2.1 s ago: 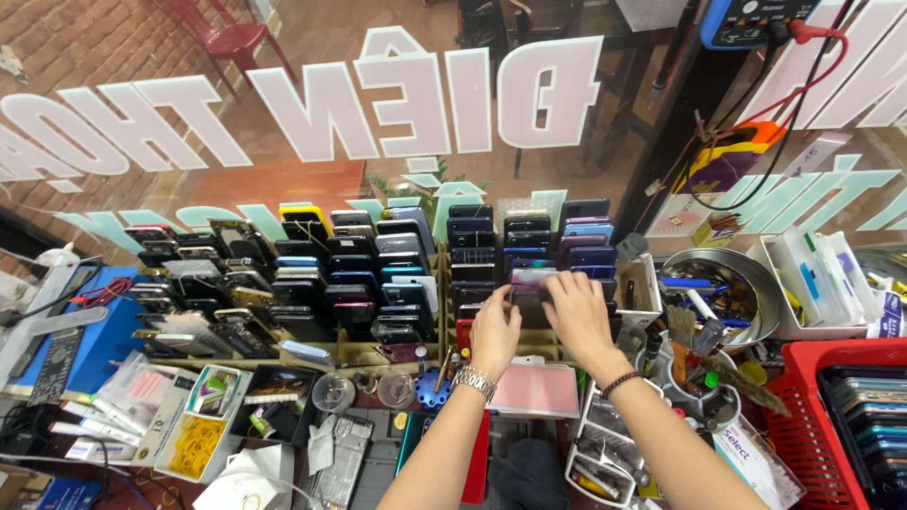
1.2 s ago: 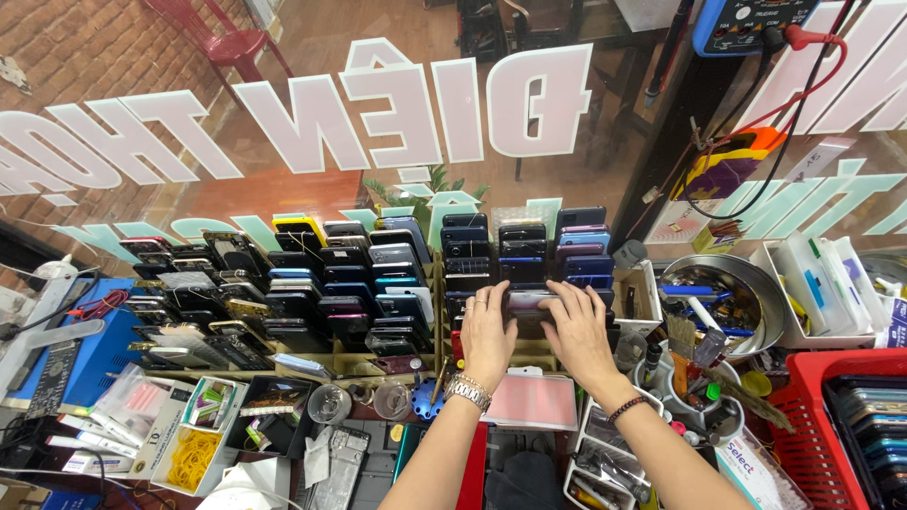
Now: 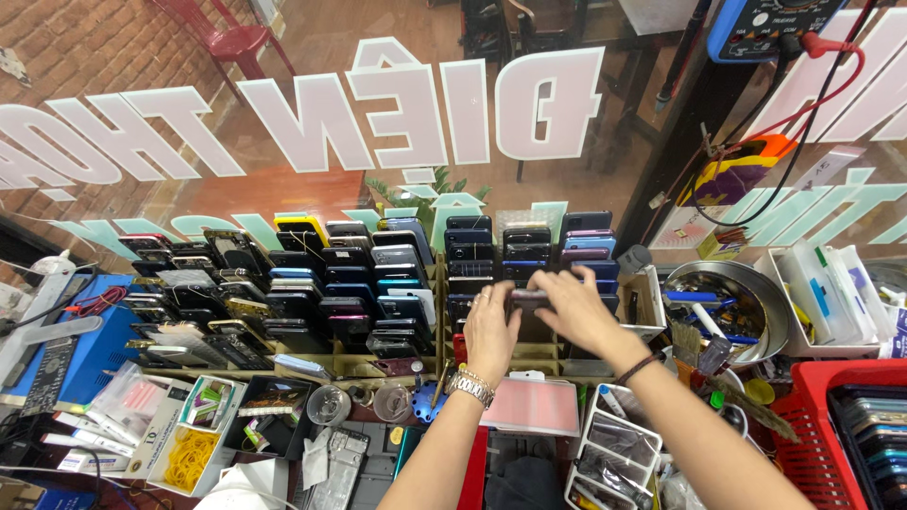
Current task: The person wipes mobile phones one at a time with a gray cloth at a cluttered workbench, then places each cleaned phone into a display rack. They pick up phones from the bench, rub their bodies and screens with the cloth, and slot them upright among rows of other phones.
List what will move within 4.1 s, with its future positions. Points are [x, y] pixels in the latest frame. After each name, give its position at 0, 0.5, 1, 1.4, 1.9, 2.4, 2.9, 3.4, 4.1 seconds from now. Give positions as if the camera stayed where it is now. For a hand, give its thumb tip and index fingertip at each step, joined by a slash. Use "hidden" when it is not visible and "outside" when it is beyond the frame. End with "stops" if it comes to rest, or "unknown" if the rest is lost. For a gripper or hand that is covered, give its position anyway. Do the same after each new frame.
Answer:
stack of phones with black one on top: [529, 306] [514, 322] [400, 422] [370, 454] [378, 459] [365, 470] stops
iridescent blue phone: [526, 272] [526, 272] [526, 272] [526, 272] [526, 272] [526, 272] [523, 290] [521, 320] [528, 331]
dark navy phone: hidden hidden [521, 262] [521, 262] [521, 262] [521, 262] [521, 262] [519, 283] [526, 300]
left hand: [517, 312]/[510, 287] [510, 315]/[506, 291] [403, 401]/[403, 388] [384, 425]/[369, 421] [386, 441]/[356, 426] [481, 345]/[478, 332] [516, 308]/[500, 274] [517, 326]/[511, 317] [526, 337]/[525, 328]
right hand: [539, 315]/[535, 290] [528, 301]/[526, 266] [445, 380]/[439, 350] [452, 426]/[446, 407] [456, 417]/[453, 401] [541, 299]/[543, 283] [546, 286]/[542, 277] [536, 281]/[531, 263] [546, 265]/[545, 249]

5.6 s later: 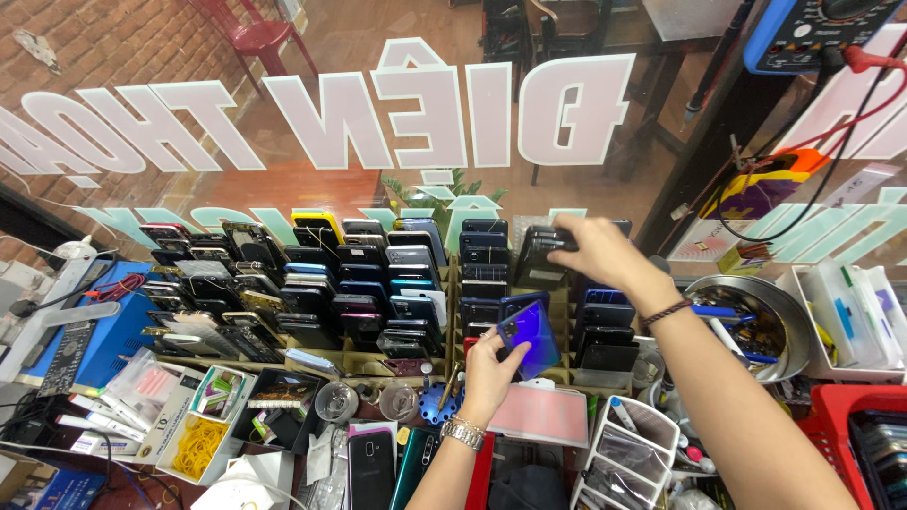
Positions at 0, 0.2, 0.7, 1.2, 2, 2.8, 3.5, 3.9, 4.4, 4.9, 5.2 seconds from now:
gray cloth: [531, 492] [531, 492] [531, 492] [531, 492] [521, 477] [467, 450] [524, 374] [488, 435] [475, 479] [525, 437] outside
iridescent blue phone: [530, 340] [501, 347] [405, 457] [414, 472] [415, 488] stops
dark navy phone: [526, 312] [488, 317] [408, 433] [423, 446] hidden hidden hidden hidden hidden hidden hidden
glossy mirror-finish phone: [543, 259] [547, 267] [468, 442] [465, 468] [469, 455] [470, 478] [494, 442] [447, 423] [434, 421] [449, 447] [475, 412]
matte dark gray phone: [547, 241] [552, 254] [502, 399] [466, 500] outside stops
left hand: [527, 346]/[525, 338] [498, 347]/[497, 336] [412, 429]/[410, 428] [425, 446]/[402, 425] [485, 461]/[452, 442] [501, 449]/[500, 423] [512, 459]/[509, 428] [469, 425]/[473, 406] [461, 415]/[467, 402] [462, 432]/[466, 410] [489, 430]/[489, 419]
right hand: [551, 256]/[557, 227] [556, 259]/[574, 231] [472, 396]/[475, 386] [460, 414]/[467, 411] [501, 457]/[512, 422] [466, 449]/[480, 403] [512, 365]/[532, 351] [489, 424]/[508, 384] [479, 452]/[495, 414] [516, 428]/[536, 405] [520, 462]/[523, 443]

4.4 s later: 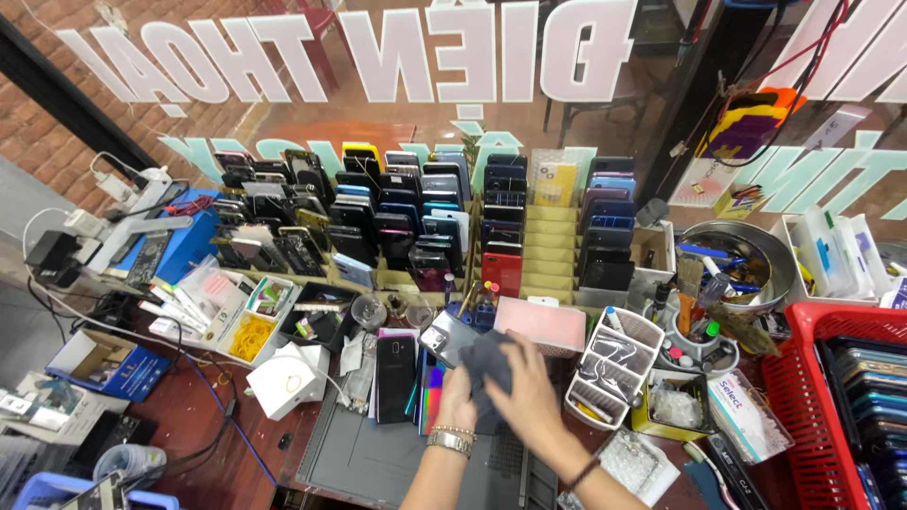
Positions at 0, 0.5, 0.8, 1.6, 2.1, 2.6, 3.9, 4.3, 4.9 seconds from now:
gray cloth: [489, 371] [534, 358] [537, 440] [537, 440] [537, 440] [537, 440] [545, 319] [533, 305] [540, 296]
glossy mirror-finish phone: [453, 346] [466, 363] [490, 340] [554, 210] [553, 209] [554, 191] stops
matte dark gray phone: [496, 400] [496, 400] [496, 400] hidden hidden [485, 381] [500, 382] [508, 378] [503, 370]
left hand: [476, 350]/[482, 341] [477, 359]/[482, 344] [501, 361]/[502, 355] [567, 254]/[555, 232] [550, 282]/[558, 279] [497, 394]/[462, 374] [462, 349]/[521, 363] [508, 357]/[527, 369] [500, 352]/[517, 357]
right hand: [492, 370]/[508, 340] [525, 362]/[545, 347] [527, 397]/[531, 384] [566, 210]/[570, 194] [560, 222]/[562, 197] [513, 365]/[514, 355] [542, 323]/[560, 303] [524, 303]/[540, 287] [524, 297]/[543, 289]

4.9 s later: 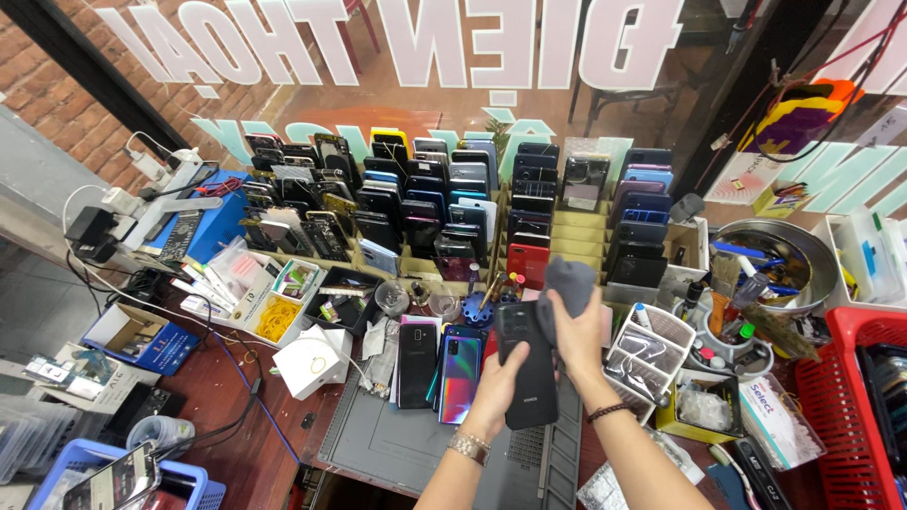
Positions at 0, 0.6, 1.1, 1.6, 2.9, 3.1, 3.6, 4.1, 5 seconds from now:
gray cloth: [567, 290] [507, 335] [532, 424] [544, 427] [544, 427] [544, 427] [544, 427] [536, 391] [531, 406]
matte dark gray phone: [527, 364] [507, 369] [485, 337] [517, 345] [583, 213] [582, 210] [579, 200] stops
left hand: [524, 346]/[541, 352] [478, 321]/[515, 324] [465, 309]/[505, 323] [522, 330]/[528, 333] [569, 300]/[575, 299] [538, 307]/[545, 306] [498, 365]/[483, 350] [477, 386]/[436, 357] [472, 355]/[458, 356]
right hand: [550, 292]/[570, 284] [501, 351]/[517, 319] [527, 397]/[535, 383] [545, 305]/[544, 291] [599, 209]/[598, 202] [598, 202]/[598, 189] [514, 408]/[517, 363] [540, 407]/[533, 370] [527, 407]/[531, 378]

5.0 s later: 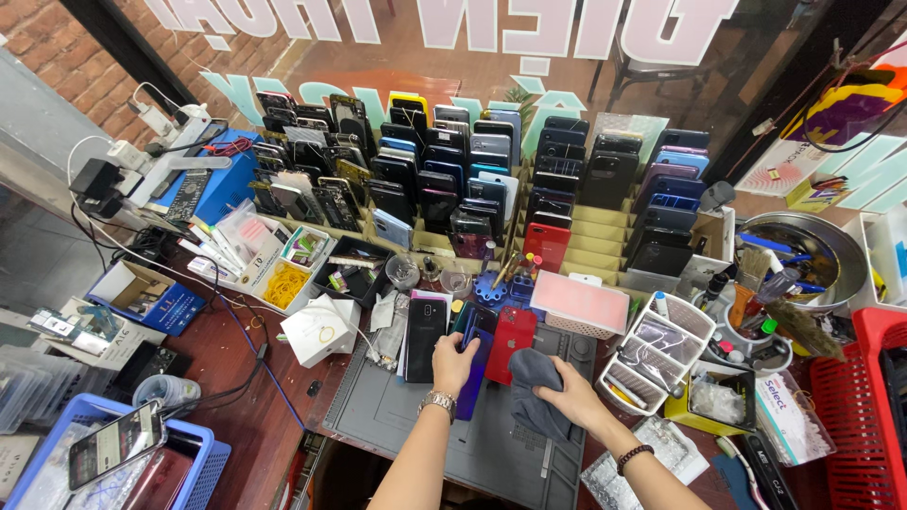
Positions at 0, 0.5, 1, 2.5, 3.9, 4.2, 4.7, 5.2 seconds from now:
gray cloth: [537, 388] [542, 384] [505, 348] [533, 307] [549, 297] [556, 387] [569, 407] [569, 407]
iridescent blue phone: [468, 347] [525, 371] stops
dark navy phone: [463, 331] [465, 330] [484, 306] [521, 269] [509, 265] [502, 277] [615, 203] [605, 218]
left hand: [481, 334]/[466, 334] [456, 307]/[460, 295] [479, 316]/[479, 301] [508, 284]/[518, 270] [501, 266]/[509, 258] [488, 270]/[495, 263] [575, 237]/[566, 209] [545, 245]/[555, 241]
right hand: [534, 389]/[539, 360] [537, 383]/[543, 359] [505, 362]/[513, 321] [525, 325]/[542, 294] [536, 308]/[559, 283] [542, 391]/[554, 357] [642, 202]/[645, 182] [613, 211]/[613, 197]

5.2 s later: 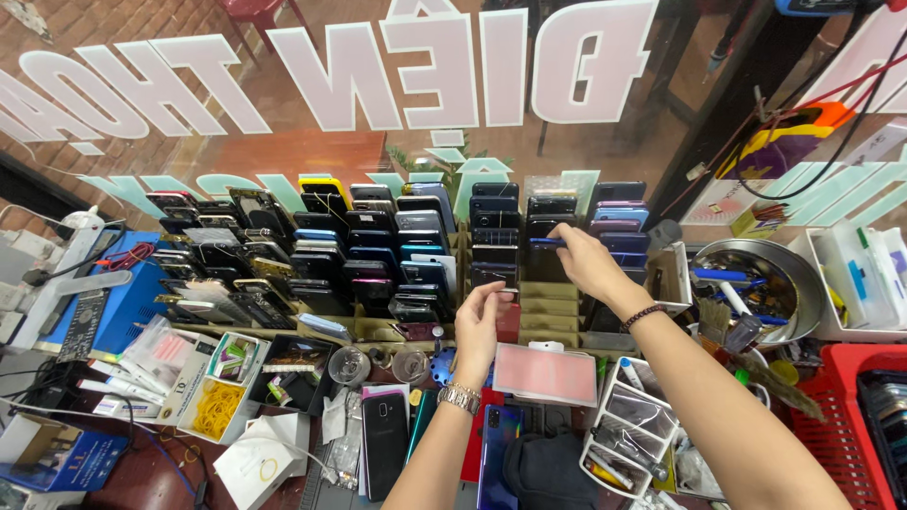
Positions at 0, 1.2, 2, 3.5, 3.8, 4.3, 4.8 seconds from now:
gray cloth: [544, 472] [495, 423] [494, 388] [538, 480] [538, 480] [538, 480] [524, 472]
iridescent blue phone: [497, 456] [481, 407] [489, 419] [550, 261] [549, 260] [544, 248] [544, 248]
dark navy phone: [548, 259] [544, 234] stops
left hand: [494, 293]/[504, 285] [476, 403]/[485, 379] [469, 387]/[487, 373] [533, 321]/[539, 311] [527, 325]/[534, 317] [494, 335]/[502, 327] [429, 398]/[416, 389]
right hand: [557, 248]/[554, 232] [499, 443]/[493, 389] [491, 400]/[495, 355] [564, 255]/[563, 239] [565, 260]/[562, 239] [537, 285]/[536, 263] [526, 500]/[497, 420]

